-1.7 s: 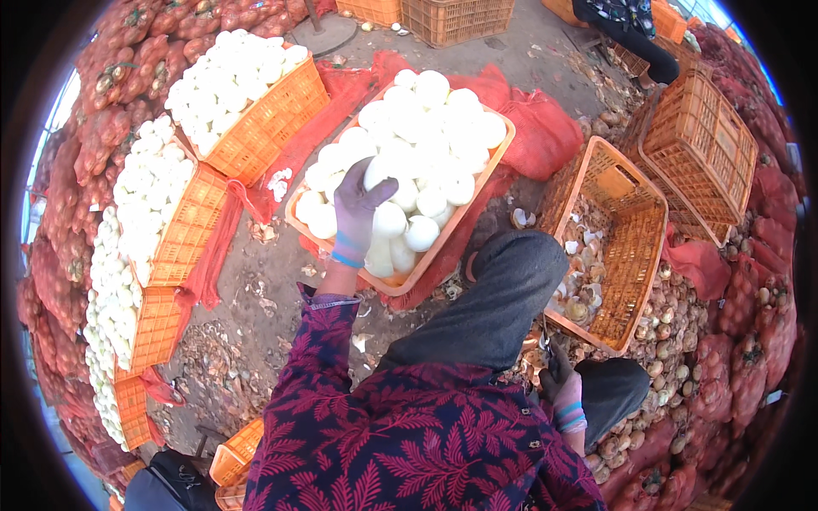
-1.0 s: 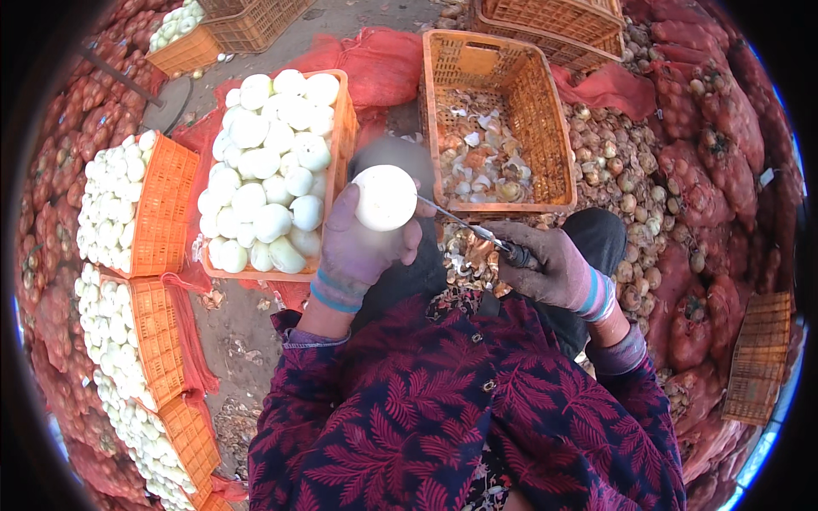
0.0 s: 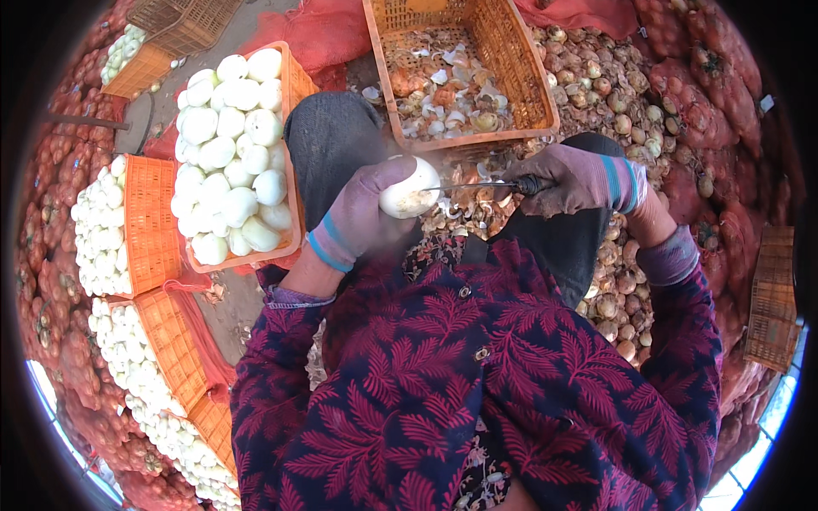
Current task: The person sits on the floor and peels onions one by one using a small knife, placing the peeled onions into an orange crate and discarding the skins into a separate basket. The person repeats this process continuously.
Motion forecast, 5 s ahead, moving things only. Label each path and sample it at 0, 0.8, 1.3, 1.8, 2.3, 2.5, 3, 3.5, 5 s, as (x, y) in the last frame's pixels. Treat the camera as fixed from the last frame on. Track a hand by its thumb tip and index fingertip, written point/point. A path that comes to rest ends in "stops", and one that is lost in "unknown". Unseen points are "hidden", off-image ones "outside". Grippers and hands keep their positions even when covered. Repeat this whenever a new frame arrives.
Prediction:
small knife with dark handle: (492, 184) (495, 178) (491, 188) (507, 181) (509, 184) (485, 196) (467, 176) (494, 158) (477, 156)
large peeled white onion: (409, 187) (436, 176) (438, 136) (457, 126) (430, 135) (429, 139) (420, 144) (355, 164) (188, 180)
left hand: (416, 180)/(430, 180) (410, 129)/(466, 164) (388, 104)/(444, 104) (441, 102)/(478, 108) (439, 164)/(427, 100) (442, 173)/(426, 104) (441, 169)/(415, 118) (390, 192)/(344, 133) (223, 172)/(185, 164)
right hand: (527, 214)/(499, 199) (520, 215)/(501, 213) (508, 217)/(469, 225) (527, 213)/(482, 221) (521, 217)/(519, 171) (507, 240)/(497, 191) (497, 199)/(490, 151) (500, 194)/(498, 160) (486, 186)/(479, 156)

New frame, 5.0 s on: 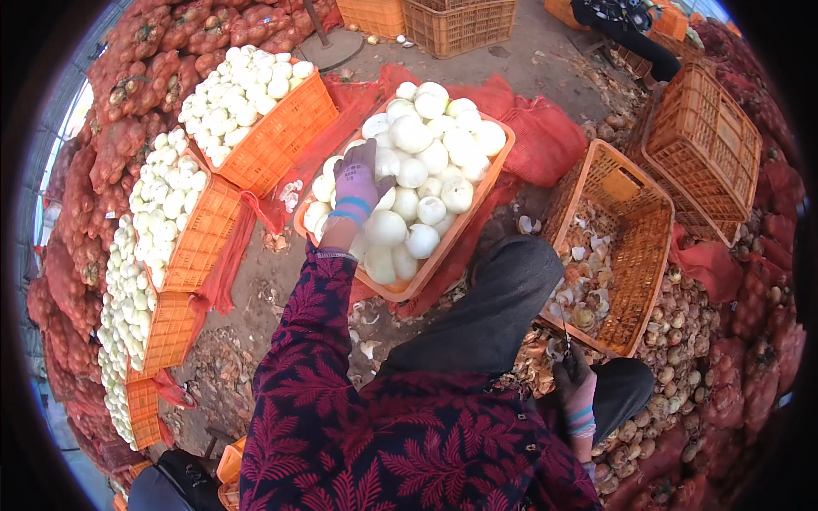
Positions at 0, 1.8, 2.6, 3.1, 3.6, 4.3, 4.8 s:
small knife with dark handle: (567, 342) (562, 348) (554, 355) (552, 355) (554, 355) (553, 359) (570, 371)
left hand: (392, 181)/(371, 141) (315, 184)/(305, 162) (420, 190)/(427, 167) (398, 185)/(380, 144) (423, 164)/(408, 140) (423, 183)/(414, 158) (443, 306)/(445, 283)
right hand: (556, 368)/(568, 343) (553, 367)/(564, 345) (546, 371)/(560, 345) (544, 369)/(555, 344) (546, 372)/(559, 344) (545, 372)/(558, 347) (562, 385)/(573, 364)

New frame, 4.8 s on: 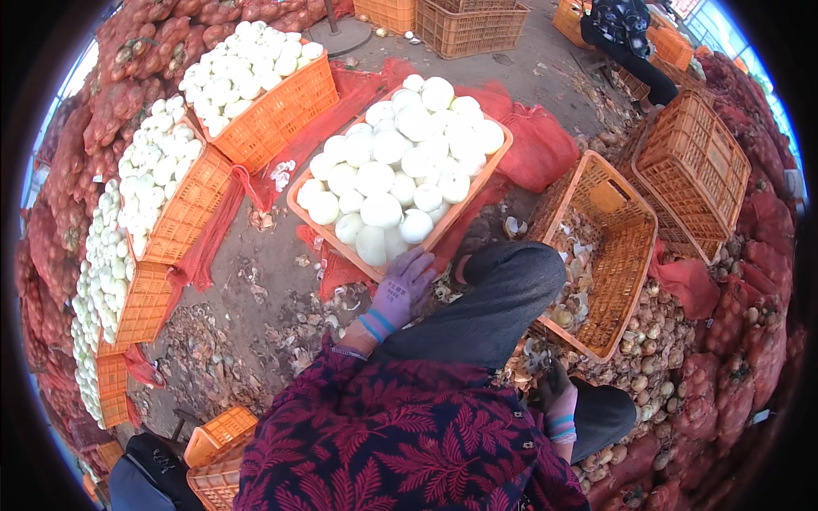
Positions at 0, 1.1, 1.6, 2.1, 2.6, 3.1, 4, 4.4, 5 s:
small knife with dark handle: (550, 367) (630, 351) (638, 342) hidden hidden hidden (531, 320) (520, 313) (520, 305)
left hand: (430, 292)/(434, 270) (299, 178)/(290, 176) (235, 206)/(216, 203) (542, 273)/(559, 234) (529, 324)/(535, 312) (529, 334)/(542, 315) (512, 304)/(517, 266) (505, 297)/(500, 269) (507, 305)/(505, 272)
right hand: (542, 380)/(553, 360) (609, 377)/(612, 362) (625, 358)/(624, 339) (572, 435)/(572, 433) (584, 406)/(586, 405) (608, 395)/(607, 395) (521, 340)/(538, 312) (513, 339)/(527, 307) (511, 311)/(523, 284)

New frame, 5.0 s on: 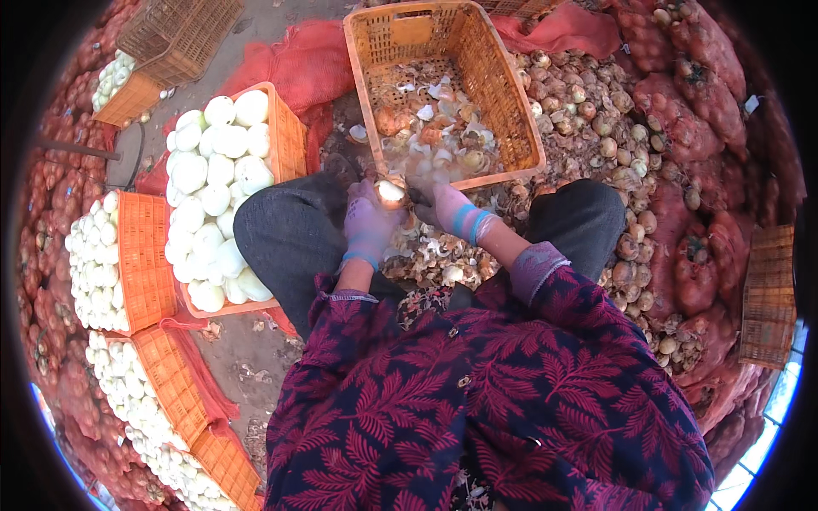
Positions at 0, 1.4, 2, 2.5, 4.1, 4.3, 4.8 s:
small knife with dark handle: (417, 195) (429, 209) (429, 205) (426, 207) (403, 180) (393, 214) (467, 149)
small onion: (390, 192) (376, 192) (387, 192) (389, 192) (397, 208) (394, 221) (389, 196)
left hand: (405, 208)/(376, 184) (391, 203)/(368, 183) (405, 203)/(368, 177) (405, 205)/(369, 177) (408, 233)/(406, 184) (383, 222)/(409, 199) (383, 206)/(389, 170)
right hand: (414, 209)/(403, 176) (448, 232)/(433, 200) (439, 225)/(428, 201) (432, 227)/(424, 203) (429, 236)/(409, 196) (421, 243)/(396, 199) (481, 188)/(477, 146)

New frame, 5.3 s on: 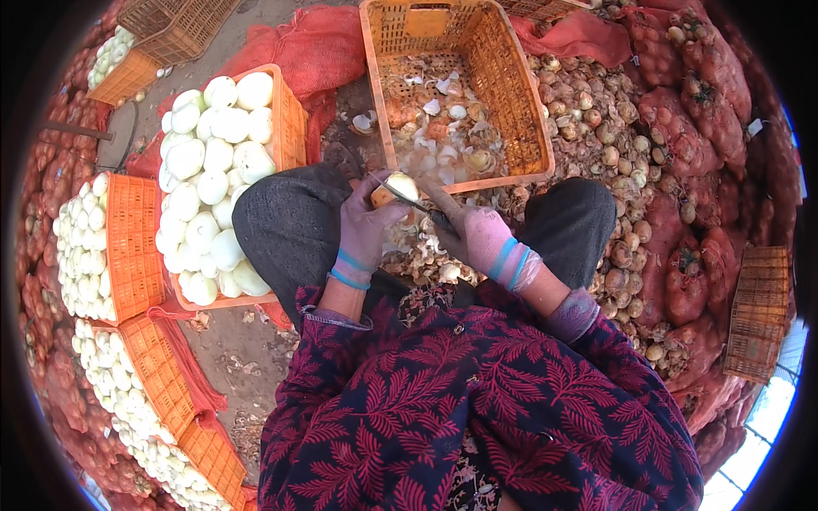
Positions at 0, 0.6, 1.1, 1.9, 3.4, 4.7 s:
small knife with dark handle: (419, 207) (427, 159) (483, 128) (402, 160) (433, 203) (438, 218)
small onion: (395, 193) (398, 196) (396, 197) (412, 212) (399, 226) (183, 277)
left hand: (403, 208)/(396, 175) (393, 206)/(398, 168) (386, 192)/(400, 172) (418, 210)/(422, 191) (410, 249)/(393, 186) (169, 273)/(171, 268)
right hand: (438, 232)/(425, 175) (438, 201)/(433, 152) (472, 165)/(477, 118) (432, 203)/(425, 187) (435, 256)/(431, 198) (439, 243)/(426, 208)

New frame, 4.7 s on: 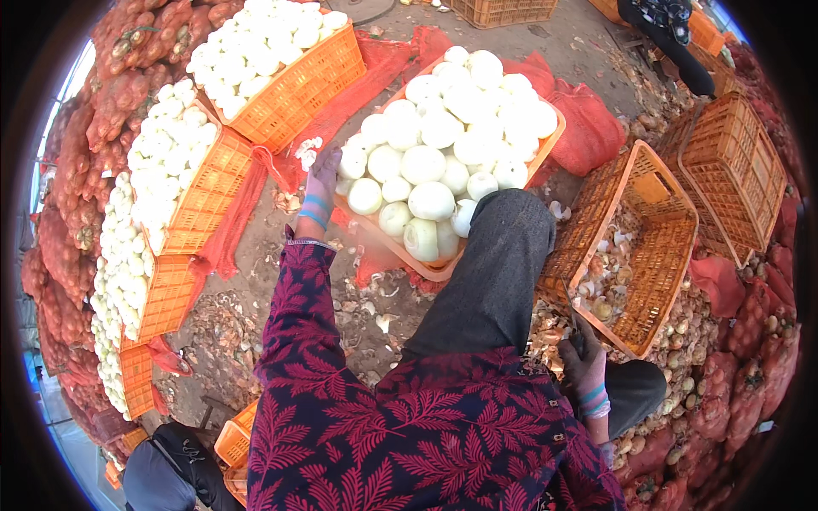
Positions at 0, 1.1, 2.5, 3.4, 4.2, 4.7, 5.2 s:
small knife with dark handle: (575, 330) (567, 336) (559, 334) (531, 340) (584, 316) (576, 309) (537, 305)
small onion: (343, 164) (348, 160) (347, 157) (534, 319) (392, 250) (427, 254) (517, 296)
left hand: (339, 149)/(338, 145) (353, 160)/(335, 147) (364, 166)/(338, 142) (531, 362)/(547, 310) (357, 243)/(407, 226) (429, 265)/(438, 238) (518, 306)/(526, 277)
right hand: (562, 345)/(572, 317) (555, 348)/(567, 319) (548, 344)/(561, 314) (546, 361)/(570, 311) (574, 344)/(587, 317) (567, 342)/(581, 306) (543, 340)/(572, 295)

